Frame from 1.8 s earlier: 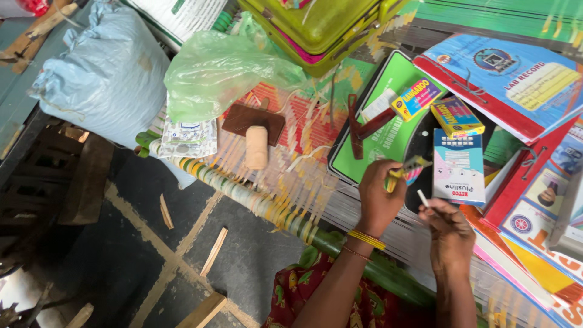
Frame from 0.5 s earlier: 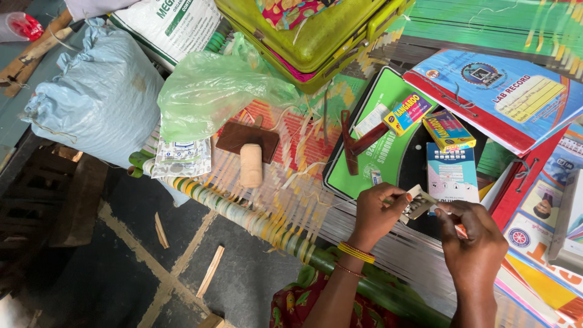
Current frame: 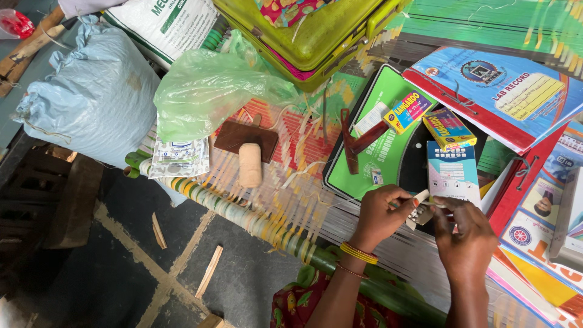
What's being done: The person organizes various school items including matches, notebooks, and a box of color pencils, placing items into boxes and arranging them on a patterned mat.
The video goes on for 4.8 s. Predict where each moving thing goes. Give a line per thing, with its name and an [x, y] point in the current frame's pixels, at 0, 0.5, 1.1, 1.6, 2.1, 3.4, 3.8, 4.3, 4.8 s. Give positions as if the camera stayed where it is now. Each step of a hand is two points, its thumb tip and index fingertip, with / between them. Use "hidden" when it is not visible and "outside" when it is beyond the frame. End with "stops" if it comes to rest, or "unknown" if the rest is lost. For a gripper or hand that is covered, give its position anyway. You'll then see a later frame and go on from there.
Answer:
yellow Kangaroo slate pencil box: [419, 210] [418, 203] [412, 194] [413, 197] [417, 201] [413, 197] [411, 200] [407, 196] [406, 199]
left hand: [416, 201]/[411, 199] [411, 197]/[406, 195] [402, 193]/[400, 188] [393, 201]/[409, 185] [403, 216]/[410, 190] [407, 208]/[409, 186] [407, 205]/[412, 186] [405, 193]/[403, 181] [399, 220]/[405, 184]
right hand: [433, 208]/[439, 201] [426, 205]/[430, 204] [407, 210]/[409, 190] [419, 209]/[436, 184] [431, 207]/[434, 187] [424, 205]/[429, 184] [414, 204]/[424, 192] stops

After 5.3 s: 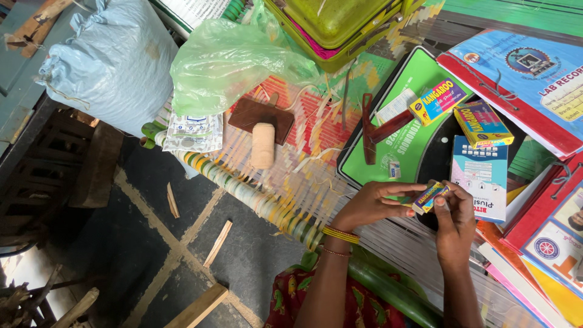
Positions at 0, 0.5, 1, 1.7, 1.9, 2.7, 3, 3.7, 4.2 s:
yellow Kangaroo slate pencil box: [428, 198] [426, 193] [429, 194] [426, 199] [425, 198] [411, 185] [413, 186] [383, 185] [295, 165]
left hand: [412, 215]/[424, 185] [428, 212]/[435, 171] [422, 204]/[428, 170] [425, 207]/[425, 190] [427, 211]/[428, 195] [415, 193]/[417, 176] [407, 190]/[413, 172] [374, 190]/[376, 170] [290, 177]/[276, 173]
right hand: [438, 200]/[445, 186] [425, 206]/[449, 181] [438, 203]/[445, 183] [434, 198]/[442, 186] [437, 198]/[454, 190] [426, 192]/[435, 179] [459, 276]/[451, 233] [462, 226]/[463, 227] [396, 219]/[401, 202]

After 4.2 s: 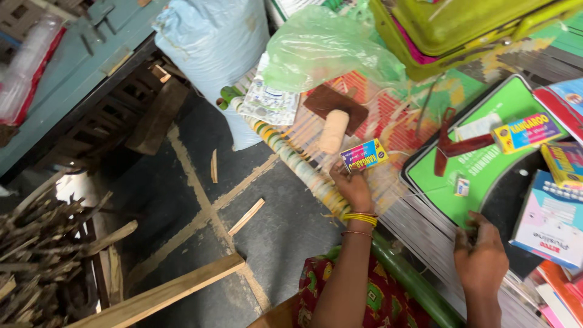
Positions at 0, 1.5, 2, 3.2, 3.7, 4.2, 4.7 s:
yellow Kangaroo slate pencil box: [363, 156] [382, 152] [382, 152] [382, 152] [376, 152] [363, 147] [377, 154]
blue and white Bitco Plusline box: [552, 221] [543, 217] [487, 200] [481, 187] [412, 175] [399, 167] [391, 159]
left hand: [356, 165]/[343, 159] [515, 215]/[507, 188] [508, 215]/[520, 198] [384, 175]/[365, 150] [376, 172]/[357, 149] [369, 163]/[359, 149] [382, 170]/[369, 155]
right hand: [460, 232]/[472, 217] outside/[548, 237] [533, 239]/[477, 225] [473, 216]/[471, 206] [421, 198]/[420, 189] [400, 197]/[420, 179] [386, 205]/[403, 179]

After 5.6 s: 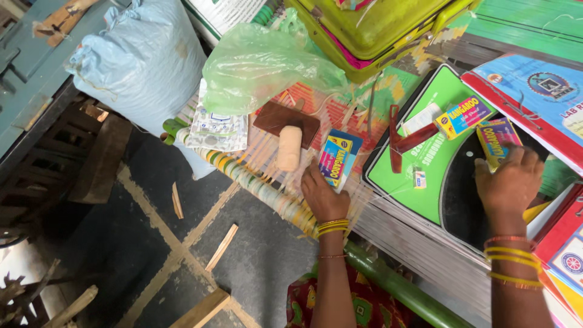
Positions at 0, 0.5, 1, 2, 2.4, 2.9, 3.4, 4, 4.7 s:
yellow Kangaroo slate pencil box: [499, 141] [508, 185] [444, 201] [317, 107] stops
yellow Kangaroo slate pencil box: [464, 117] [464, 117] [464, 117] [464, 117] [467, 116] [482, 129] [460, 202] stops
blue and white eraser: hidden hidden hidden hidden hidden hidden [472, 114] [447, 126] [339, 166]
left hand: [339, 190]/[313, 158] [361, 170]/[350, 153] [447, 209]/[448, 201] [398, 166]/[397, 160] [399, 169]/[399, 161] [385, 163]/[385, 158] [393, 167]/[392, 160] [336, 165]/[331, 164] [345, 181]/[317, 166]
right hand: [480, 161]/[500, 154] [538, 208]/[505, 192] [446, 219]/[448, 210] [446, 217]/[448, 207] [460, 125]/[492, 121] [471, 131]/[516, 115] [462, 180]/[475, 172] [452, 129]/[470, 114] [342, 175]/[349, 162]

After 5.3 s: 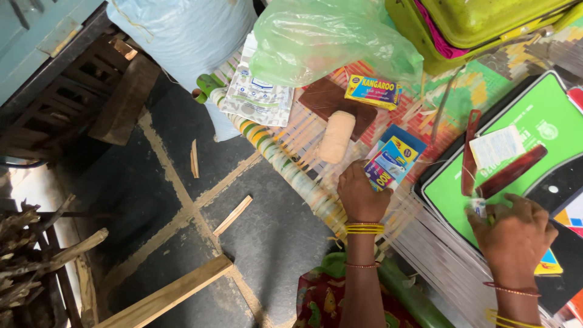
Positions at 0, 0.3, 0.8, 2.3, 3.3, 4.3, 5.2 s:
small white eraser with blue label: [478, 209] [426, 167] [407, 151] stops
left hand: [389, 189]/[367, 162] [388, 190]/[366, 163] [394, 193]/[368, 162] outside outside outside outside
right hand: [472, 210]/[491, 216] [428, 173]/[440, 170] [424, 174]/[429, 169] outside outside outside outside

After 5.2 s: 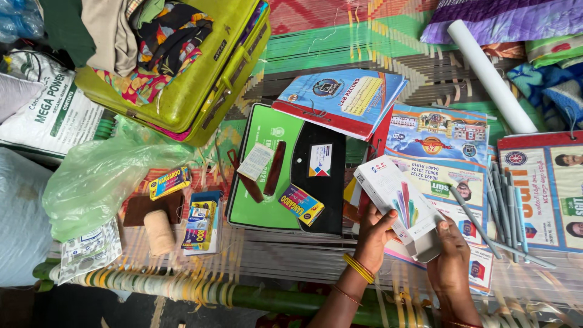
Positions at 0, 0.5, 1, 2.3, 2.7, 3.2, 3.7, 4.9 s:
white pen box: [398, 202] [387, 205] [383, 202] [390, 198] [394, 200] [390, 198] [370, 191] [376, 201]
grey pen: [475, 221] [475, 221] [475, 221] [478, 232] [480, 232] [467, 225] [437, 230] [418, 226]
left hand: [394, 212]/[392, 199] [380, 219]/[391, 201] [359, 205]/[392, 197] [367, 203]/[386, 190] [374, 204]/[390, 191] [373, 203]/[385, 188] [364, 204]/[368, 187] [362, 205]/[368, 191]
right hand: [443, 223]/[433, 212] [440, 223]/[420, 214] [436, 225]/[419, 221] [471, 231]/[481, 233] [486, 237]/[492, 237] [491, 231]/[497, 228] [468, 233]/[468, 233] [422, 233]/[428, 224]

